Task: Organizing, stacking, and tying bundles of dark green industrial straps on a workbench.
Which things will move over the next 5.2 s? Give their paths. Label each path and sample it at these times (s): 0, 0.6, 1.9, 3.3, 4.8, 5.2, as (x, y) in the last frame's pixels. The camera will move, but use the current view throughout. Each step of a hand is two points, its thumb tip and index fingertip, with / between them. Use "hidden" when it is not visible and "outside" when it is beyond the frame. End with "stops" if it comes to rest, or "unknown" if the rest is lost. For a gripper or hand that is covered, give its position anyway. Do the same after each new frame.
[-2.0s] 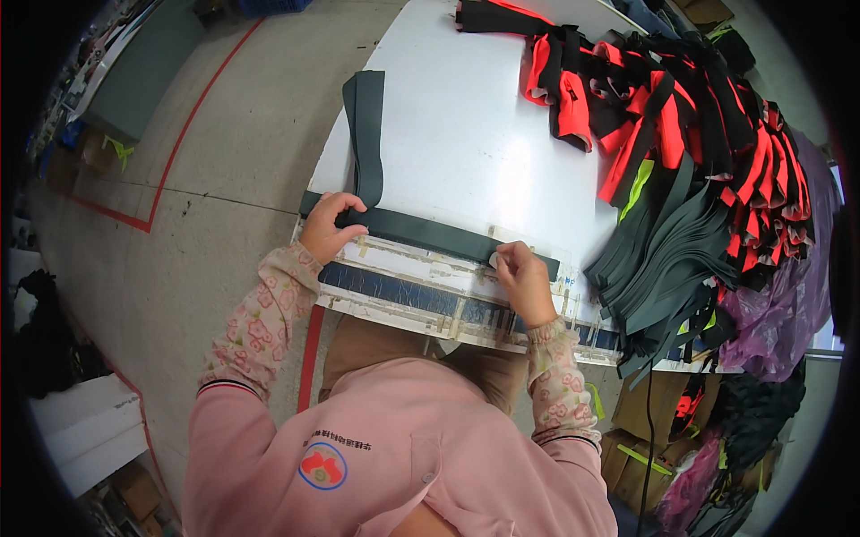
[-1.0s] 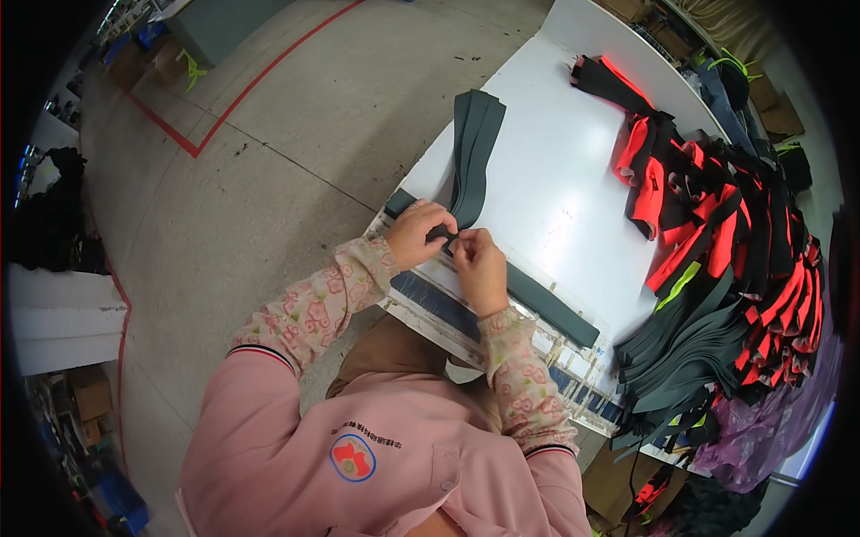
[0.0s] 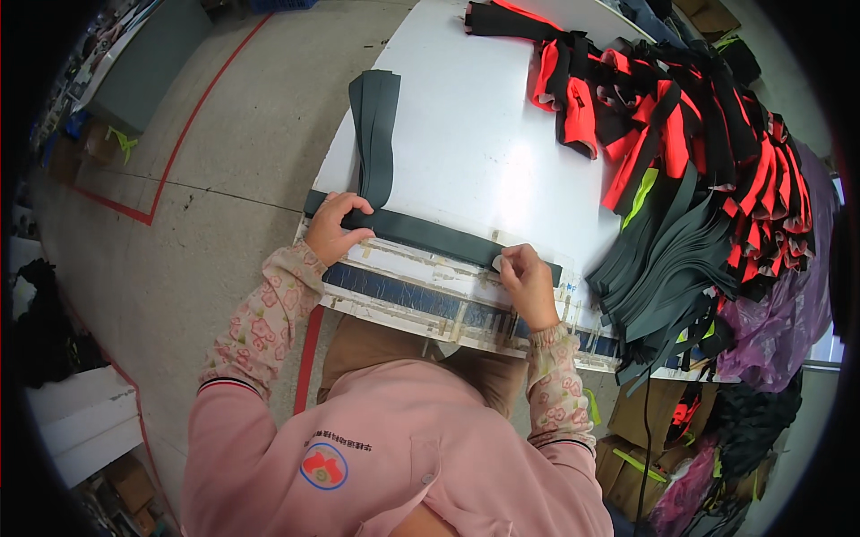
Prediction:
small white chalk piece: (499, 263) (453, 247) (500, 265) (381, 227) (459, 209) (381, 229)
right hand: (506, 263)/(509, 258) (454, 256)/(455, 229) (506, 264)/(509, 261) (388, 225)/(391, 220) (461, 212)/(476, 176) (386, 224)/(388, 220)

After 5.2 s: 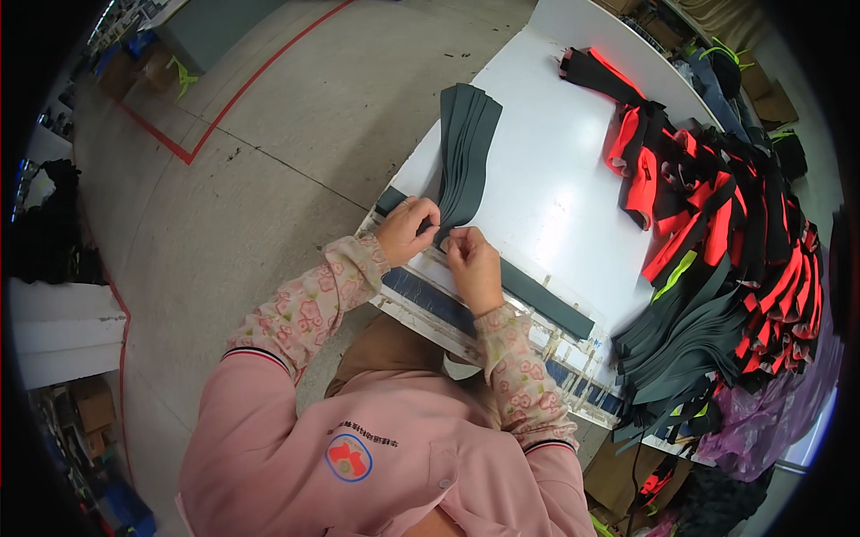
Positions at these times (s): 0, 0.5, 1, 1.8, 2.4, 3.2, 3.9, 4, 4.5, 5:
small white chalk piece: (446, 244) (536, 291) (540, 307) (482, 247) (447, 248) (540, 309) (481, 250) (452, 250) (445, 245) (547, 307)
left hand: (434, 229)/(432, 221) (434, 235)/(449, 230) (430, 245)/(449, 226) (434, 231)/(443, 229) (437, 238)/(446, 229) (434, 245)/(439, 228) (434, 233)/(445, 233) stops
right hand: (452, 241)/(454, 238) (546, 287)/(544, 285) (546, 310)/(550, 304) (490, 249)/(493, 233) (456, 249)/(458, 242) (549, 309)/(550, 305) (489, 253)/(494, 230) (460, 249)/(462, 242) (452, 243)/(455, 240) (555, 307)/(555, 304)

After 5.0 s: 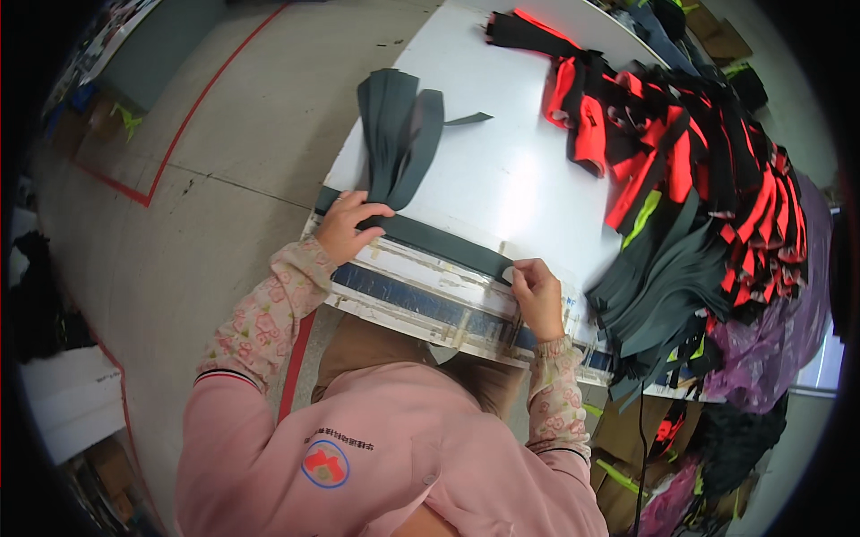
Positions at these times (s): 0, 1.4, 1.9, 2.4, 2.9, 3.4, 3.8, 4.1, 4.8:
small white chalk piece: (509, 274) (390, 230) (494, 258) (500, 276) (497, 229) (389, 231) (454, 244) (505, 276) (464, 296)
right hand: (517, 272)/(517, 269) (396, 228)/(399, 224) (504, 253)/(503, 253) (509, 274)/(512, 269) (507, 231)/(531, 194) (396, 229)/(399, 225) (464, 238)/(462, 237) (514, 275)/(515, 272) (477, 286)/(473, 272)

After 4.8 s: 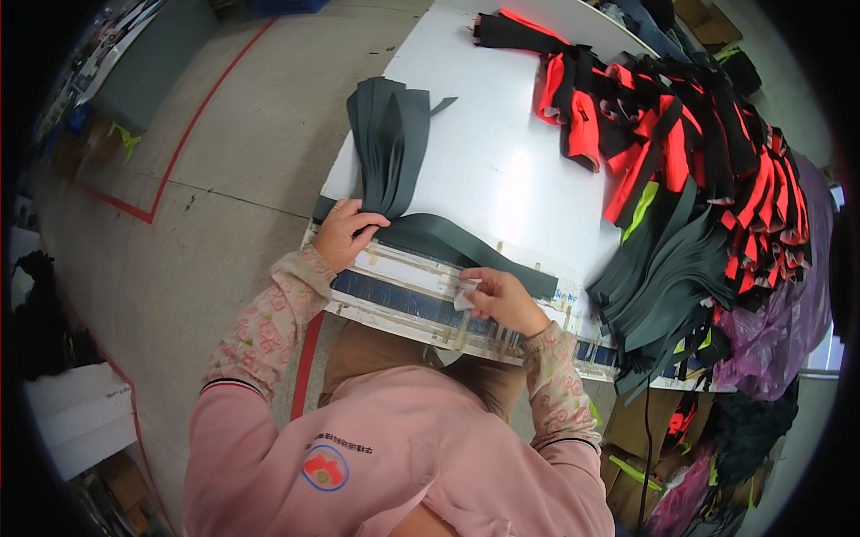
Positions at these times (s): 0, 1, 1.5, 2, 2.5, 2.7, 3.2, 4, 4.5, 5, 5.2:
small bunch of dark green straps: (390, 150) (389, 149) (389, 152) (388, 152) (400, 140) (405, 136) (605, 48) (652, 291) (661, 298) (675, 279) hidden
neon yellow fabric tie: (641, 208) (641, 208) (641, 208) (641, 208) (641, 208) (641, 208) (641, 208) (641, 208) (641, 208) (641, 208) (612, 191)
small white chalk piece: (464, 298) (398, 243) (502, 275) (498, 278) (561, 278) (563, 273) hidden hidden hidden hidden hidden
left hand: (373, 231)/(383, 223) (375, 229)/(380, 227) (372, 238)/(383, 225) (370, 242)/(381, 227) (372, 211)/(386, 200) (373, 164)/(391, 149) outside (644, 291)/(647, 279) (659, 298)/(674, 281) (653, 293)/(666, 281) (628, 204)/(623, 195)
right hand: (477, 287)/(472, 273) (406, 238)/(407, 234) (512, 274)/(513, 270) (507, 275)/(508, 270) (576, 278)/(576, 273) (571, 278)/(573, 272) (596, 309)/(600, 301) (668, 327)/(676, 320) (655, 335)/(678, 320) (730, 312)/(745, 317) (689, 340)/(686, 351)

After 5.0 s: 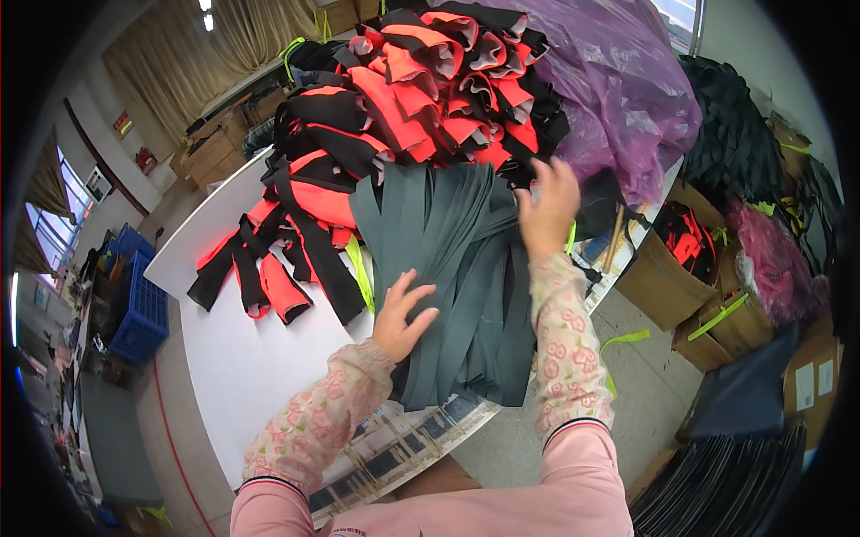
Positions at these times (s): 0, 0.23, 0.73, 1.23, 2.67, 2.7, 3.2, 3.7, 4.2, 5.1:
large bundle of dark green straps: (450, 279) (450, 279) (450, 279) (450, 279) (450, 279) (450, 279) (445, 288) (444, 300) stops
neon yellow fabric tie: (360, 271) (359, 272) (377, 264) (378, 218) (435, 267) (433, 266) (441, 247) (456, 276) (439, 278) (451, 267)
left hand: (429, 315)/(429, 289) (351, 282)/(347, 280) (378, 281)/(364, 285) (370, 229)/(382, 230) (424, 260)/(421, 250) (422, 258)/(418, 248) (412, 239)/(424, 240) (349, 237)/(355, 264) (371, 226)/(404, 223) (438, 247)/(443, 261)
right hand: (526, 190)/(540, 168) (558, 246)/(574, 251) (578, 250)/(572, 258) (588, 229)/(575, 223) (433, 237)/(443, 249) (426, 239)/(438, 253) (456, 208)/(447, 215) (526, 227)/(525, 240) (509, 268)/(502, 277) (491, 267)/(484, 276)

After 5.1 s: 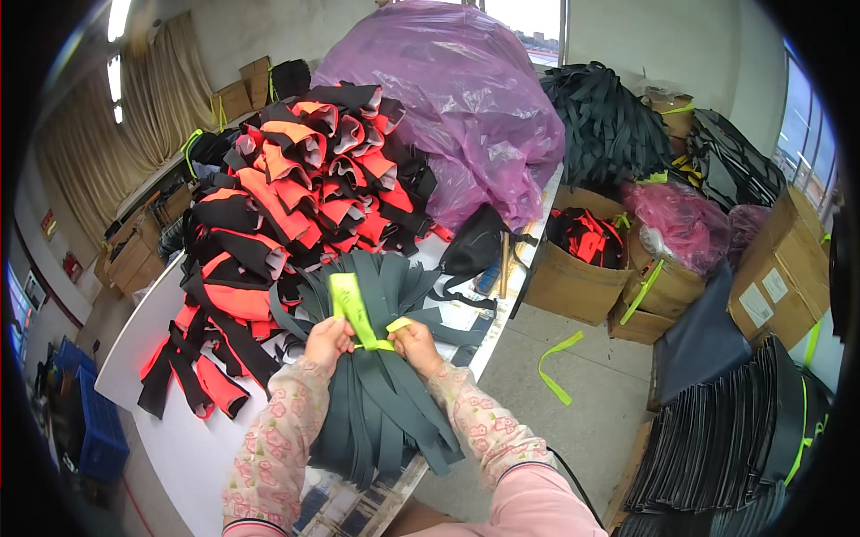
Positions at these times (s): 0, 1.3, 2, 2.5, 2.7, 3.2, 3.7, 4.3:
large bundle of dark green straps: (374, 362) (379, 373) (394, 347) (368, 319) (278, 307) (145, 471) (172, 453) (157, 393)
neon yellow fabric tie: (365, 336) (381, 360) (390, 332) (365, 336) (266, 360) (133, 490) (138, 450) (137, 390)
left hand: (342, 321)/(349, 332) (367, 343)/(363, 331) (366, 339)/(358, 337) (355, 378)/(336, 344) (254, 392)/(252, 361) (142, 492)/(146, 474) (148, 455)/(160, 450) (160, 393)/(167, 398)
right hand: (394, 326)/(390, 336) (365, 327)/(358, 328) (432, 334)/(443, 337) (388, 353)/(403, 309) (287, 378)/(296, 298) (159, 485)/(146, 437) (173, 430)/(179, 409) (223, 443)/(214, 426)

